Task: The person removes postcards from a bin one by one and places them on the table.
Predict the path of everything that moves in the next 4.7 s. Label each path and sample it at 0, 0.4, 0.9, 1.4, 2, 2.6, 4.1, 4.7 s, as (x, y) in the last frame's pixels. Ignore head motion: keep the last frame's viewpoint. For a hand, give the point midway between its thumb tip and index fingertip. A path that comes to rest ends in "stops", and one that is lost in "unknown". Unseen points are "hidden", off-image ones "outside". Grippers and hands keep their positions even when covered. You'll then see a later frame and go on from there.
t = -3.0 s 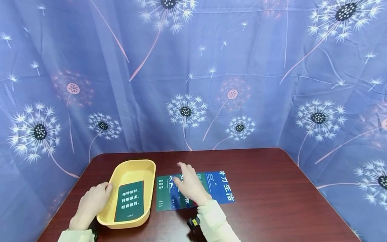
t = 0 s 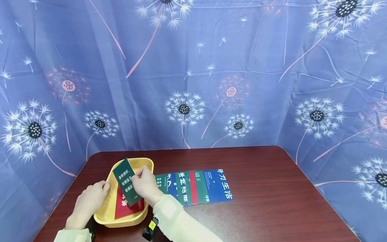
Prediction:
green postcard with three lines of white text: (128, 182) (130, 177) (158, 165) (188, 159) (212, 165) (224, 180) (223, 186) (222, 186)
right hand: (136, 176) (143, 170) (170, 158) (199, 154) (222, 160) (235, 173) (237, 174) (224, 169)

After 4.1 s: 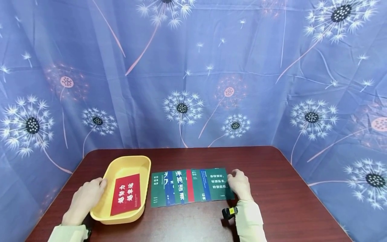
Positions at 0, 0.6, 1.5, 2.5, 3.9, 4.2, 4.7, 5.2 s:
red postcard with large sideways white characters: (126, 194) (126, 194) (126, 194) (121, 196) (122, 186) (128, 180) (148, 178) (169, 174)
right hand: (233, 173) (221, 168) (153, 173) (127, 176) (130, 176) (138, 170) (156, 169) (177, 165)

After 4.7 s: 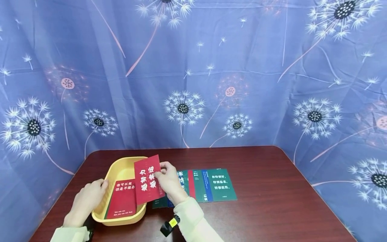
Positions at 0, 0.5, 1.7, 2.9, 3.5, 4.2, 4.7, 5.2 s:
red postcard with large sideways white characters: (149, 179) (170, 175) (217, 175) (226, 183) (226, 185) stops
right hand: (157, 169) (178, 166) (226, 168) (236, 175) (240, 174) (227, 167) (205, 168) (159, 176)

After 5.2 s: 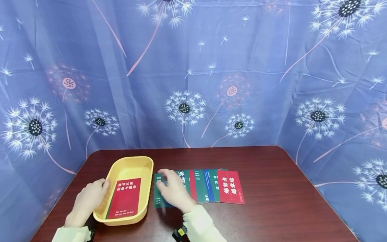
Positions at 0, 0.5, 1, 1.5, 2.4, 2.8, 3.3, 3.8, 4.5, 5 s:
red postcard with white text at top and bottom: (125, 198) (125, 198) (122, 199) (122, 196) (120, 191) (125, 187) (139, 177) (181, 167) (229, 175) (235, 182)
right hand: (160, 176) (124, 185) (131, 179) (134, 179) (129, 184) (132, 180) (148, 169) (191, 161) (240, 168) (247, 175)

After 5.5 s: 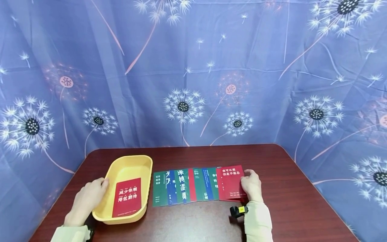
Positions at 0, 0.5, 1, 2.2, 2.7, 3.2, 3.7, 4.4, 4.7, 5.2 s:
red postcard with two central lines of white text: (127, 198) (127, 198) (127, 198) (127, 198) (127, 198) (127, 198) (123, 200) (121, 197) (119, 195) (120, 192)
right hand: (246, 174) (246, 176) (244, 176) (186, 171) (158, 172) (136, 170) (127, 179) (134, 174) (133, 177) (130, 182)

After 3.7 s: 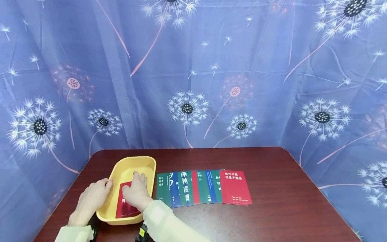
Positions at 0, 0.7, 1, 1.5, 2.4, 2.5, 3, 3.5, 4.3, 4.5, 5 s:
red postcard with two central lines of white text: (128, 201) (125, 198) (124, 195) (124, 193) (128, 189) (129, 188) (132, 182) (136, 179) (187, 172) (200, 171) (229, 174)
green postcard with four large white characters: hidden hidden hidden hidden (118, 202) (119, 202) (126, 199) (133, 194) stops
right hand: (131, 180) (138, 175) (136, 179) (134, 183) (141, 174) (141, 175) (142, 174) (147, 171) (199, 161) (211, 162) (239, 166)

